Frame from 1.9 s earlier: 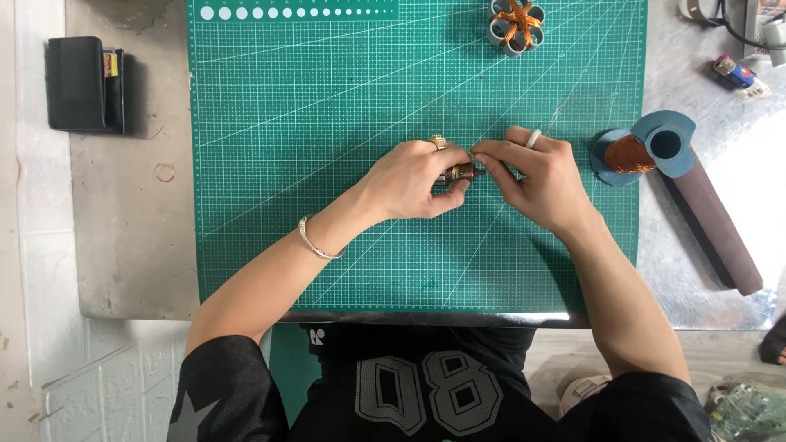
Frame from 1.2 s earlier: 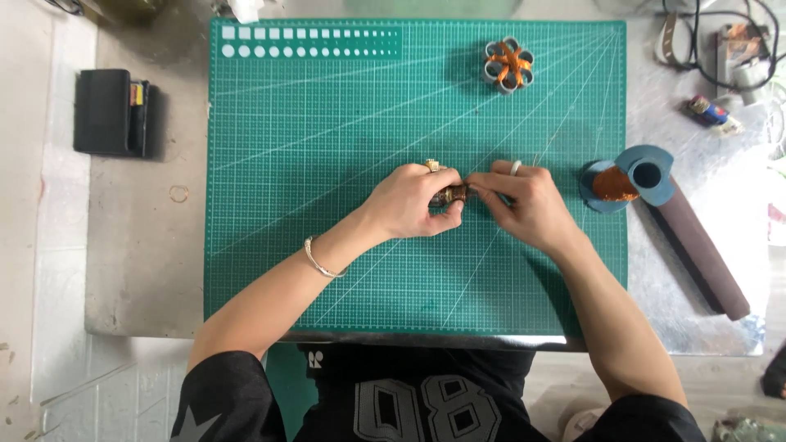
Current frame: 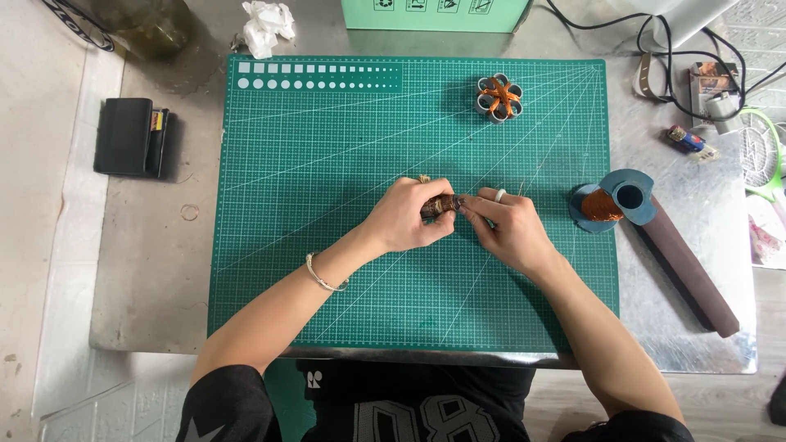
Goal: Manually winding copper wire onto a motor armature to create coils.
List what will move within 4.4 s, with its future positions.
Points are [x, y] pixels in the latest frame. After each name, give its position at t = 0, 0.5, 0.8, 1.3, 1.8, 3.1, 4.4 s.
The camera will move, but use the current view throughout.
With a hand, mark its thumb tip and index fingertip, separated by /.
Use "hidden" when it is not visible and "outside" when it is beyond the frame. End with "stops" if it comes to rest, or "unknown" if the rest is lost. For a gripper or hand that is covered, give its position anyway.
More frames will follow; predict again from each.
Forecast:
small motor armature: [436, 206] [437, 207] [436, 205] [438, 206] [438, 199] [447, 199] [451, 217]
left hand: [454, 215]/[449, 212] [454, 214]/[444, 214] [458, 214]/[447, 213] [462, 211]/[452, 207] [455, 205]/[457, 191] [453, 205]/[460, 183] [458, 230]/[452, 214]

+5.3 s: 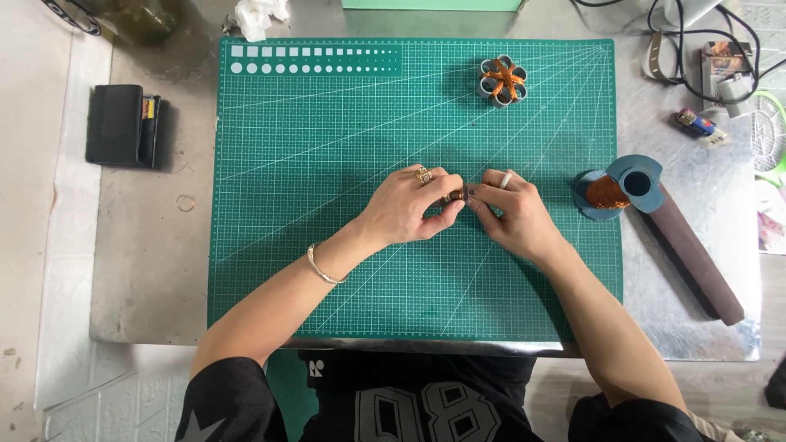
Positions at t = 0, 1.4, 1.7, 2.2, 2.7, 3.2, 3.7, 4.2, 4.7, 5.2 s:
small motor armature: [450, 196] [438, 180] [429, 169] [416, 158] [376, 126] [363, 118] [359, 116] [443, 191] [433, 177] [441, 189]
left hand: [458, 203]/[468, 186] [456, 183]/[452, 164] [450, 168]/[450, 155] [436, 154]/[437, 151] [390, 118]/[399, 121] [373, 107]/[384, 112] [369, 109]/[376, 108] [460, 195]/[455, 173] [448, 172]/[457, 165] [444, 173]/[464, 172]
right hand: [466, 197]/[465, 203] [463, 198]/[454, 194] [462, 197]/[456, 195] [467, 189]/[464, 176] [517, 162]/[513, 160] [534, 154]/[530, 158] [538, 151]/[543, 126] [473, 202]/[484, 154] [466, 184]/[462, 179] [456, 186]/[456, 186]

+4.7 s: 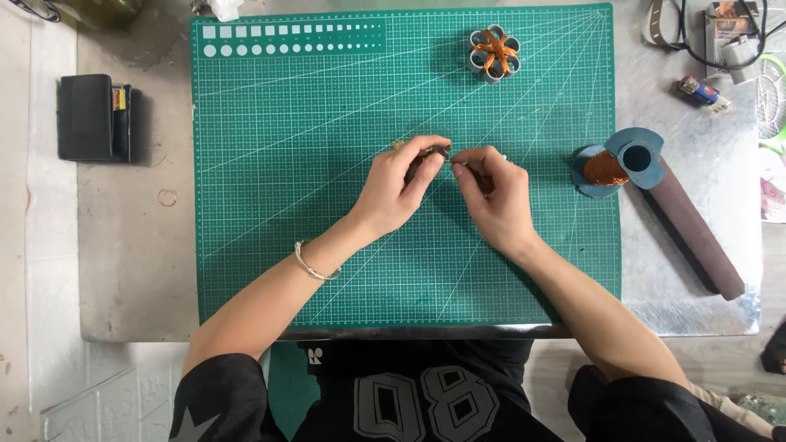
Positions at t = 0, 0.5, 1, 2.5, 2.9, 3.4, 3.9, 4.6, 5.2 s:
small motor armature: [424, 161] [433, 173] [433, 175] [414, 180] [416, 185] [425, 200] [430, 204] [439, 224] [407, 177]
left hand: [439, 155]/[449, 147] [436, 156]/[457, 154] [438, 158]/[459, 155] [426, 154]/[438, 170] [426, 155]/[445, 171] [435, 173]/[453, 192] [441, 182]/[459, 199] [456, 203]/[471, 220] [418, 148]/[429, 168]
right hand: [459, 167]/[455, 161] [448, 169]/[449, 169] [448, 165]/[459, 193] [455, 175]/[449, 169] [456, 190]/[447, 180] [489, 197]/[455, 184] [499, 204]/[454, 185] [493, 174]/[487, 170] [524, 196]/[520, 209]

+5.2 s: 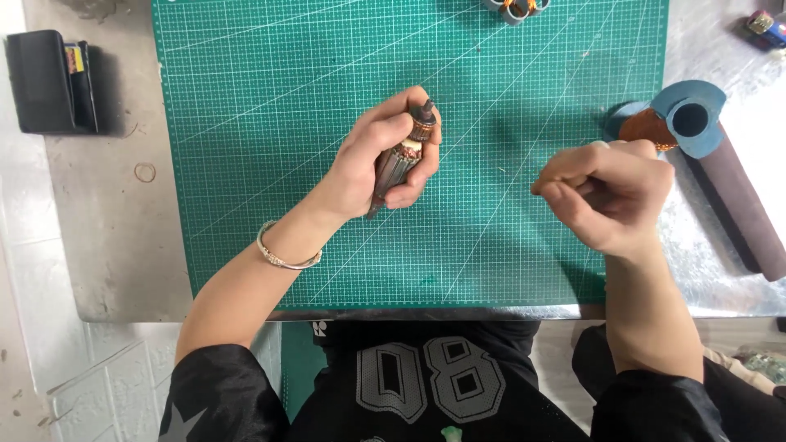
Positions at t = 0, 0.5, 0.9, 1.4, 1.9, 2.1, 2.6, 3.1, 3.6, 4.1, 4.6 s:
small motor armature: [403, 157] [429, 173] [441, 175] [442, 168] [440, 165] [439, 168] [465, 229] [476, 235] [444, 199] [437, 180] [429, 140]
left hand: [416, 120]/[430, 144] [446, 156]/[445, 167] [460, 164]/[453, 180] [456, 156]/[462, 177] [455, 160]/[460, 177] [453, 164]/[458, 178] [475, 241]/[467, 213] [478, 242]/[480, 225] [468, 213]/[469, 177] [461, 191]/[464, 166] [450, 146]/[462, 147]
right hand: [547, 176]/[541, 190] [512, 187]/[517, 168] [478, 161]/[482, 142] [478, 156]/[471, 158] [474, 161]/[470, 160] [473, 159]/[471, 157] [483, 172]/[469, 174] [480, 183]/[467, 184] [477, 182]/[464, 185] [478, 174]/[466, 180] [471, 165]/[460, 157]

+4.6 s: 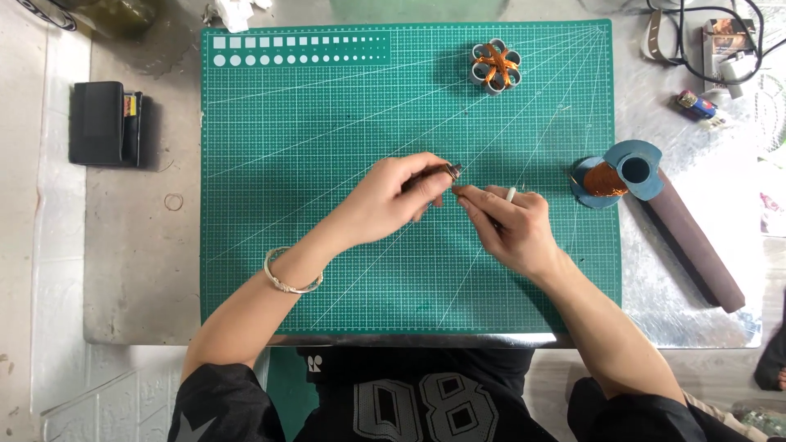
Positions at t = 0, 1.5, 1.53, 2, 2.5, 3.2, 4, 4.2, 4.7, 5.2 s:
small motor armature: [430, 177] [442, 213] [442, 213] [443, 216] [439, 209] [420, 177] [417, 167] [416, 168] [412, 168] [419, 175]
left hand: [447, 181]/[456, 184] [452, 224]/[447, 209] [452, 225]/[447, 210] [454, 226]/[448, 213] [460, 223]/[467, 196] [442, 179]/[442, 180] [428, 172]/[435, 181] [431, 169]/[436, 180] [436, 162]/[432, 165] [440, 167]/[434, 171]
right hand: [464, 199]/[455, 192] [464, 193]/[457, 195] [464, 193]/[457, 195] [466, 194]/[454, 194] [468, 202]/[462, 208] [471, 189]/[468, 199] [469, 191]/[465, 199] [469, 191]/[467, 198] [476, 172]/[472, 152] [444, 181]/[436, 177]

